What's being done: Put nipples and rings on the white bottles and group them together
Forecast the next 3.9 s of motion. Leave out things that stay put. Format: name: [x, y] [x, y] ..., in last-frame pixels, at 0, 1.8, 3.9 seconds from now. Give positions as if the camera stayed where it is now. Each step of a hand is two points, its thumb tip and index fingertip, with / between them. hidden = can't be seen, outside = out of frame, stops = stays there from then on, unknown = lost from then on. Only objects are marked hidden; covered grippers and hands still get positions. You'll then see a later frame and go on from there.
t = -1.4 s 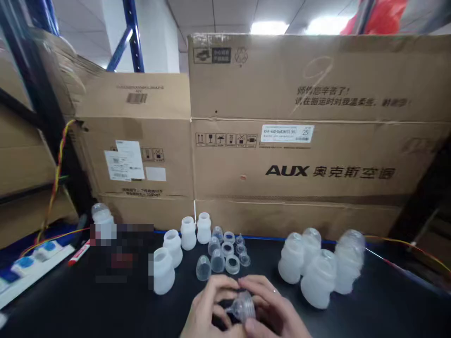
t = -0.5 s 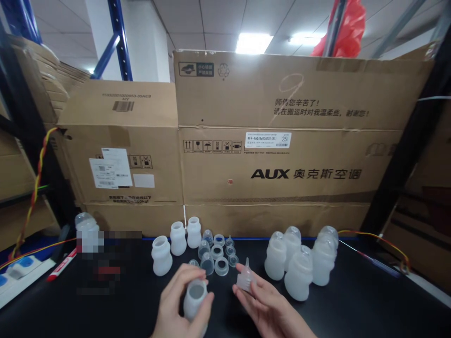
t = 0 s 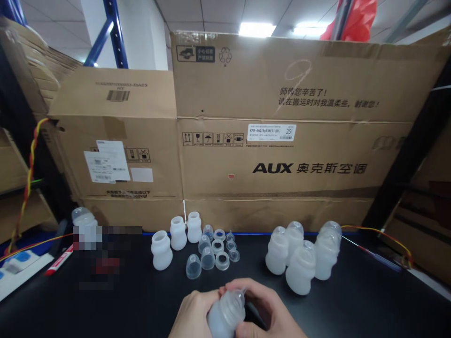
white plastic bottle: [221, 322] [228, 308] hidden
clear ring with nipple: [234, 303] [250, 288] hidden
left hand: outside/[226, 324] [226, 324]/[228, 286] [218, 287]/[222, 267]
right hand: [239, 335]/[229, 286] [248, 282]/[248, 286] unknown

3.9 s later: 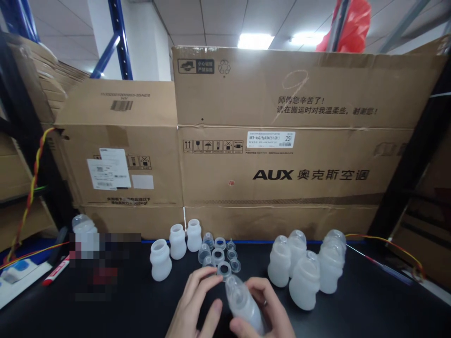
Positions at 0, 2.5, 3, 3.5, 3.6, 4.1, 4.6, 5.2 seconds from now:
clear screw ring: [224, 270] [224, 270] [224, 270] [217, 278] [216, 289] [211, 296] [213, 291] [220, 294]
clear silicone nipple: [235, 265] [235, 265] [235, 265] [235, 265] [234, 264] [235, 266] [228, 271] [213, 295]
left hand: [217, 301]/[221, 279] [209, 296]/[215, 284] [207, 298]/[215, 284] [203, 297]/[216, 277] [207, 298]/[213, 291] [206, 301]/[212, 299] [210, 295]/[213, 298] [217, 310]/[209, 280]

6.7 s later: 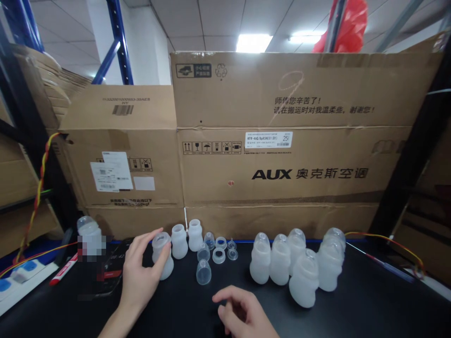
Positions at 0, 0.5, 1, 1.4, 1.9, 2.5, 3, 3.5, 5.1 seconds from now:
white plastic bottle: [163, 258] [187, 283] [217, 300] [222, 287] [221, 290] [215, 286] [214, 287] [215, 299] [215, 296]
clear screw ring: [161, 241] [185, 264] [201, 271] [198, 269] [195, 267] [193, 267] [193, 266] [202, 265] [203, 263]
clear silicone nipple: [161, 236] [185, 258] [195, 260] [189, 262] [187, 260] [185, 263] [187, 261] [198, 256] [199, 251]
clear dome cap: [203, 272] [203, 272] hidden hidden hidden hidden hidden [199, 259] [199, 254]
left hand: [167, 244]/[164, 233] [188, 265]/[185, 251] [204, 277]/[205, 262] [202, 272]/[202, 259] [199, 271]/[199, 258] [194, 265]/[196, 257] [195, 264]/[197, 257] [199, 267]/[202, 254] [203, 278]/[205, 255]
right hand: [215, 307]/[211, 302] [213, 318]/[211, 295] [214, 318]/[223, 290] [232, 283]/[230, 277] [239, 275]/[228, 272] [218, 312]/[228, 269] [219, 319]/[220, 282] unknown

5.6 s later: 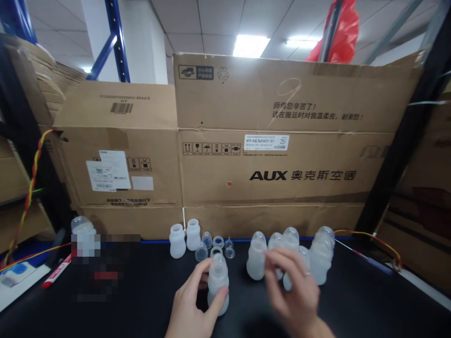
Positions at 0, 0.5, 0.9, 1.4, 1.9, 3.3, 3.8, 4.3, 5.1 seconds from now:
white plastic bottle: [256, 259] [256, 259] [266, 242] [284, 234] stops
white plastic bottle: [218, 290] [247, 265] [277, 261] [291, 250] [286, 257] stops
capped white baby bottle: [276, 247] [276, 247] [290, 253] [311, 250] [307, 254] stops
capped white baby bottle: [290, 240] [290, 240] [298, 239] [304, 231] [300, 231] stops
capped white baby bottle: [302, 262] [302, 262] [317, 275] [332, 274] [327, 276] stops
capped white baby bottle: [319, 260] [319, 260] [322, 258] [337, 249] [332, 247] stops
capped white baby bottle: [325, 237] [325, 237] [317, 235] [322, 233] [317, 232] stops
clear ring with nipple: [259, 243] [259, 243] [267, 232] [286, 225] stops
clear screw ring: [218, 269] [247, 251] [277, 249] [291, 240] stops
clear screw ring: [216, 253] [216, 253] [216, 253] [216, 253] [216, 263] [226, 306] [236, 333] [226, 308] [178, 231]
clear silicone nipple: [218, 260] [247, 243] [278, 244] [292, 234] stops
clear silicone nipple: [230, 253] [230, 253] [230, 253] [230, 253] [230, 253] [222, 304] [226, 334] [214, 303] [177, 225]
clear dome cap: [259, 239] [259, 239] [267, 229] [286, 223] stops
clear dome cap: [218, 263] [247, 246] [278, 247] [291, 237] stops
clear dome cap: [201, 252] [201, 252] [201, 252] [201, 252] [201, 253] [203, 275] stops
left hand: [223, 284]/[214, 262] [270, 286]/[231, 242] [299, 284]/[260, 237] [309, 276]/[267, 231] [223, 276]/[227, 266] [221, 313]/[225, 288] unknown
right hand: [269, 263]/[264, 254] [338, 239]/[326, 231] [331, 236]/[311, 227] [361, 237]/[332, 230] [273, 277]/[268, 266] [221, 302]/[224, 286] outside/[216, 290] [218, 309]/[211, 297] [214, 318]/[209, 303]

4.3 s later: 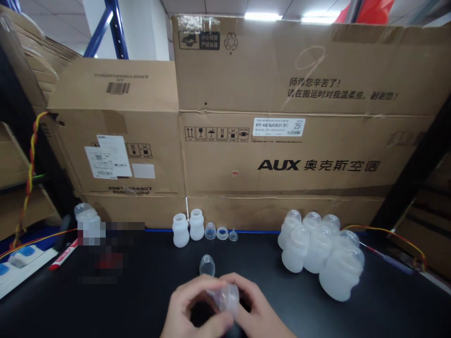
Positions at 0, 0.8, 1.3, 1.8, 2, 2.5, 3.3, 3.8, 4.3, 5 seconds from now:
white plastic bottle: [180, 231] [182, 234] [184, 288] [203, 320] [198, 313] [200, 310] [203, 315] [201, 308] [199, 301] [186, 285]
clear screw ring: [230, 300] [181, 220] [184, 264] [214, 319] [212, 312] [213, 306] [216, 310] [215, 298] [214, 288] [198, 273]
clear silicone nipple: [217, 295] [179, 215] [184, 258] [212, 295] [225, 313] hidden hidden hidden [224, 282] [206, 265]
clear dome cap: [207, 266] [207, 266] [207, 266] [207, 266] [207, 266] [207, 266] [207, 266] [207, 266] [207, 266] [224, 284]
right hand: [222, 302]/[215, 288] [218, 310]/[212, 294] [217, 307]/[212, 287] [221, 322]/[214, 303] [216, 327]/[211, 305] [229, 308]/[215, 299] outside/[211, 293] unknown

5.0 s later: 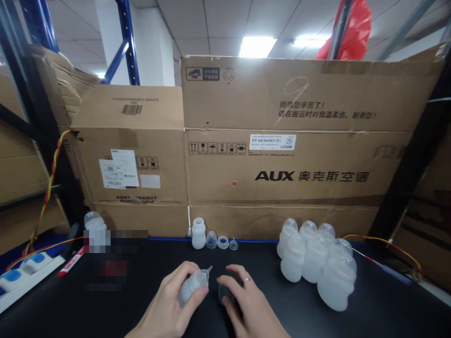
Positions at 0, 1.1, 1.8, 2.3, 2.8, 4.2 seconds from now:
white plastic bottle: [189, 290] [209, 311] [262, 266] [269, 255] stops
clear screw ring: [201, 279] [222, 305] [266, 250] [271, 241] stops
clear screw ring: [223, 242] [223, 242] [223, 242] [223, 242] [222, 244] [222, 268]
clear silicone nipple: [208, 270] [234, 300] [267, 242] [271, 234] stops
clear silicone nipple: [234, 244] [234, 244] [234, 244] [234, 244] [232, 242] [225, 268]
clear dome cap: [225, 291] [231, 301] [267, 244] [271, 236] stops
left hand: [206, 283]/[203, 285] [219, 319]/[224, 306] [228, 337]/[229, 294] [226, 328]/[228, 292] [222, 266]/[227, 248] [219, 269]/[225, 262]
right hand: [231, 300]/[218, 284] [219, 298]/[228, 302] [262, 252]/[267, 236] [247, 274]/[240, 259] [235, 259]/[228, 245] [222, 272]/[219, 264]

